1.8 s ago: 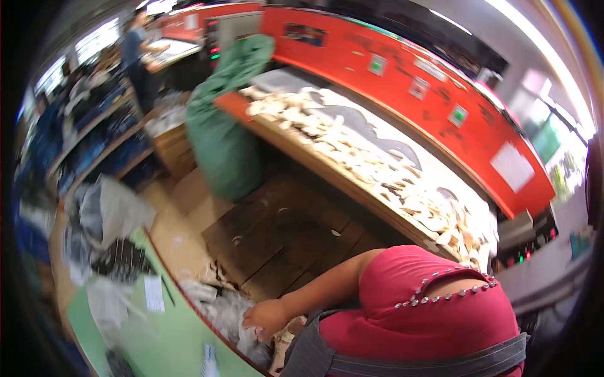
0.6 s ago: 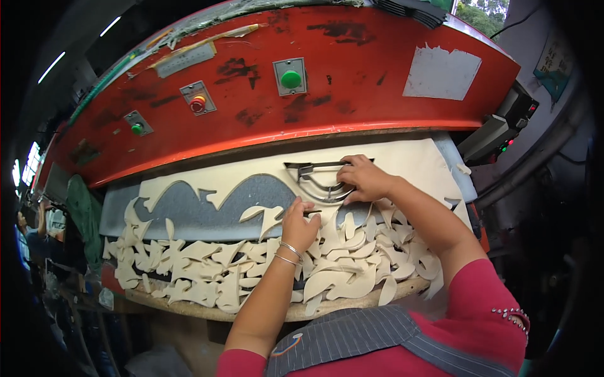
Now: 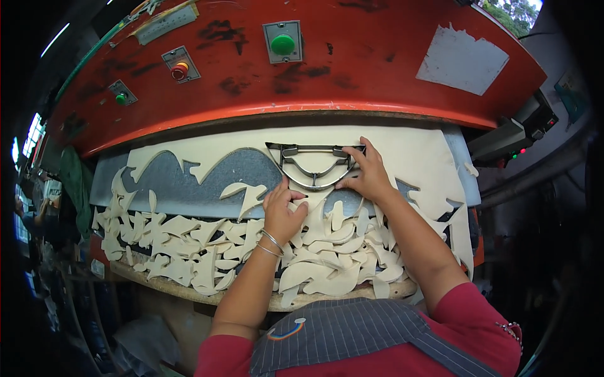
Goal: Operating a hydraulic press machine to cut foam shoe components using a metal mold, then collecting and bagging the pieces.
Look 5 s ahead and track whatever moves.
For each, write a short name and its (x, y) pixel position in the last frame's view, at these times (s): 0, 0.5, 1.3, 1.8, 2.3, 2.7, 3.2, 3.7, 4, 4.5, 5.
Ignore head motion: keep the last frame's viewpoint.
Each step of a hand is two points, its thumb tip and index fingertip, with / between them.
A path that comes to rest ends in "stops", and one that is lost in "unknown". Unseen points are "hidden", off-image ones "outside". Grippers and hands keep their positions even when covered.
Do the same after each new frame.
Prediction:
curved metal cutting die: (315, 164) (308, 171) hidden hidden (327, 144) (317, 142) (382, 224) (377, 249) (376, 261) (389, 138) (364, 136)
sliding press table with blue-grey cutting board: (274, 215) (246, 207) (251, 237) (294, 231) (311, 192) stops
large cream foam sheet: (274, 146) (267, 164) hidden hidden (368, 121) stops
curved cream foam cutout: hidden hidden hidden hidden hidden hidden (386, 243) (366, 244) (351, 236) (236, 271) hidden
left hand: (305, 206)/(300, 198) (285, 205)/(276, 189) (242, 301)/(241, 299) (286, 315)/(280, 311) (266, 158)/(260, 140) (266, 138)/(261, 120) (353, 227)/(379, 219) (353, 242)/(382, 241) (337, 246)/(355, 249) (194, 239)/(168, 232) (310, 159)/(302, 146)
right hand: (339, 188)/(346, 149) (343, 197)/(353, 153) (305, 324)/(313, 304) (322, 315)/(322, 309) (299, 171)/(307, 135) (303, 158)/(313, 124) (397, 232)/(410, 182) (386, 262)/(395, 205) (389, 273)/(400, 215) (416, 131)/(411, 132) (402, 154)/(412, 132)

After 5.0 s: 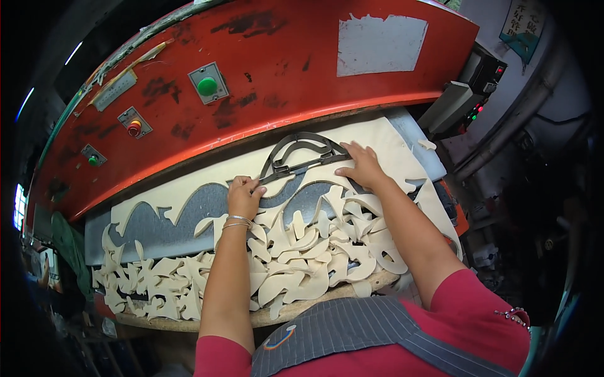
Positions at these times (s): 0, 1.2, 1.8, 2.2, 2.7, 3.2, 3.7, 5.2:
curved metal cutting die: (303, 158) (300, 162) (292, 180) (292, 180) (292, 180) (292, 180) (293, 173) (353, 267)
sliding press table with blue-grey cutting board: (269, 217) (269, 217) (269, 217) (269, 217) (233, 251) (241, 241) (279, 206) (279, 206)
left hand: (261, 189)/(253, 179) (258, 190)/(255, 185) (140, 191)/(143, 188) (103, 235)/(111, 242) (272, 340)/(263, 331) (266, 322)/(264, 320) (257, 179)/(256, 167) (371, 294)/(370, 271)
right hand: (340, 167)/(347, 144) (343, 172)/(341, 154) (291, 190)/(297, 162) (193, 210)/(202, 190) (292, 334)/(289, 327) (316, 311)/(306, 297) (299, 187)/(277, 165) (370, 273)/(367, 234)

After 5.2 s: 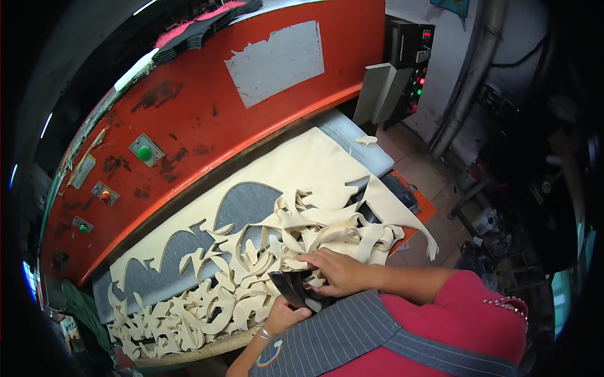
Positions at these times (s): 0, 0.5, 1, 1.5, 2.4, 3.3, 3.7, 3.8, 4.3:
curved metal cutting die: (294, 287) (317, 278) (316, 277) (309, 267) (305, 173) (313, 168) (306, 176) (306, 176) (311, 172)
curved cream foam cutout: (307, 283) (326, 273) (302, 284) (286, 269) hidden hidden hidden hidden hidden
left hand: (307, 311)/(313, 288) (332, 306)/(327, 280) (302, 282)/(317, 274) (273, 279)/(282, 275) (292, 203)/(284, 191) (293, 191)/(286, 183) (290, 198)/(286, 188) (291, 198)/(285, 183) (302, 193)/(293, 181)
right hand: (315, 290)/(298, 255) (328, 300)/(321, 247) (322, 301)/(314, 261) (319, 300)/(308, 253) (308, 181)/(299, 152) (344, 178)/(346, 149) (319, 182)/(320, 171) (324, 177)/(324, 167) (324, 166)/(323, 167)

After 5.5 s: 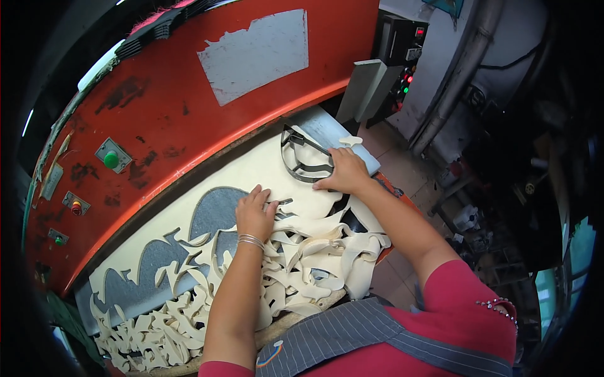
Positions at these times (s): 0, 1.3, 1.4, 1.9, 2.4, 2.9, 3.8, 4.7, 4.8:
curved metal cutting die: (307, 156) (318, 149) (319, 149) (316, 148) (314, 163) hidden hidden (310, 158) (310, 153)
sliding press table with blue-grey cutting board: (228, 240) (228, 240) (228, 240) (228, 240) (234, 238) (173, 329) (239, 282) (238, 245) (238, 245)
large cream foam sheet: (219, 178) (219, 178) (219, 178) (219, 178) (272, 186) hidden hidden (218, 183) (218, 183)
left hand: (274, 205)/(266, 192) (292, 181)/(281, 153) (295, 183)/(283, 154) (296, 185)/(283, 154) (251, 205)/(239, 179) (85, 311)/(80, 319) (282, 339)/(272, 332) (307, 203)/(283, 183) (309, 200)/(284, 180)
right hand: (319, 187)/(332, 152) (348, 176)/(343, 155) (349, 176)/(344, 155) (348, 177)/(343, 157) (351, 181)/(357, 153) (137, 298)/(131, 278) (290, 339)/(283, 327) (294, 184)/(308, 170) (298, 181)/(310, 168)

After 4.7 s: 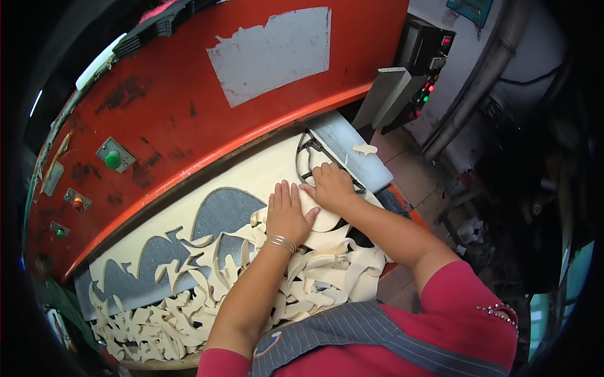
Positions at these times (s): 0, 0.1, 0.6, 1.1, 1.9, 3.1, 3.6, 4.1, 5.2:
curved metal cutting die: (323, 162) (324, 157) (320, 156) (322, 154) (328, 135) (429, 182) (369, 239) (299, 288) (315, 189)
curved cream foam cutout: hidden hidden hidden hidden (327, 132) (426, 190) (350, 240) (275, 280) hidden
left hand: (315, 208)/(293, 185) (318, 205)/(293, 182) (319, 203)/(296, 180) (329, 188)/(325, 183) (338, 165)/(322, 145) (297, 164)/(290, 151) (363, 266)/(375, 249) (327, 324)/(319, 310) (248, 238)/(230, 219)
right hand: (304, 187)/(319, 173) (308, 184)/(321, 172) (329, 183)/(336, 165) (346, 192)/(342, 171) (360, 159)/(353, 146) (436, 189)/(430, 159) (377, 264)/(373, 210) (303, 310)/(301, 272) (289, 181)/(305, 174)

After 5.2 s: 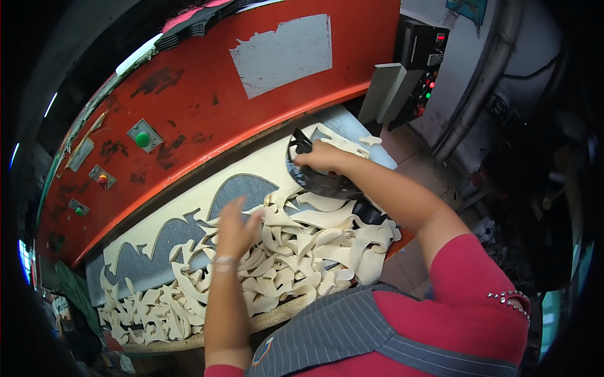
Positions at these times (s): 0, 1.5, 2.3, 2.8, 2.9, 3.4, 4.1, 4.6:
curved metal cutting die: (319, 170) (311, 166) (312, 165) (318, 178) (318, 168) (293, 174) (286, 166) (283, 163)
left hand: (258, 215)/(243, 198) (287, 194)/(288, 182) (293, 191)/(288, 179) (283, 196)/(281, 195) (279, 194)/(277, 195) (269, 185)/(267, 186) (255, 170)/(245, 160) (249, 168)/(241, 159)
right hand: (296, 163)/(312, 161) (346, 198)/(339, 174) (337, 170)/(328, 148) (314, 159)/(307, 150) (326, 156)/(328, 144) (309, 172)/(324, 165) (313, 201)/(319, 161) (315, 194)/(313, 156)

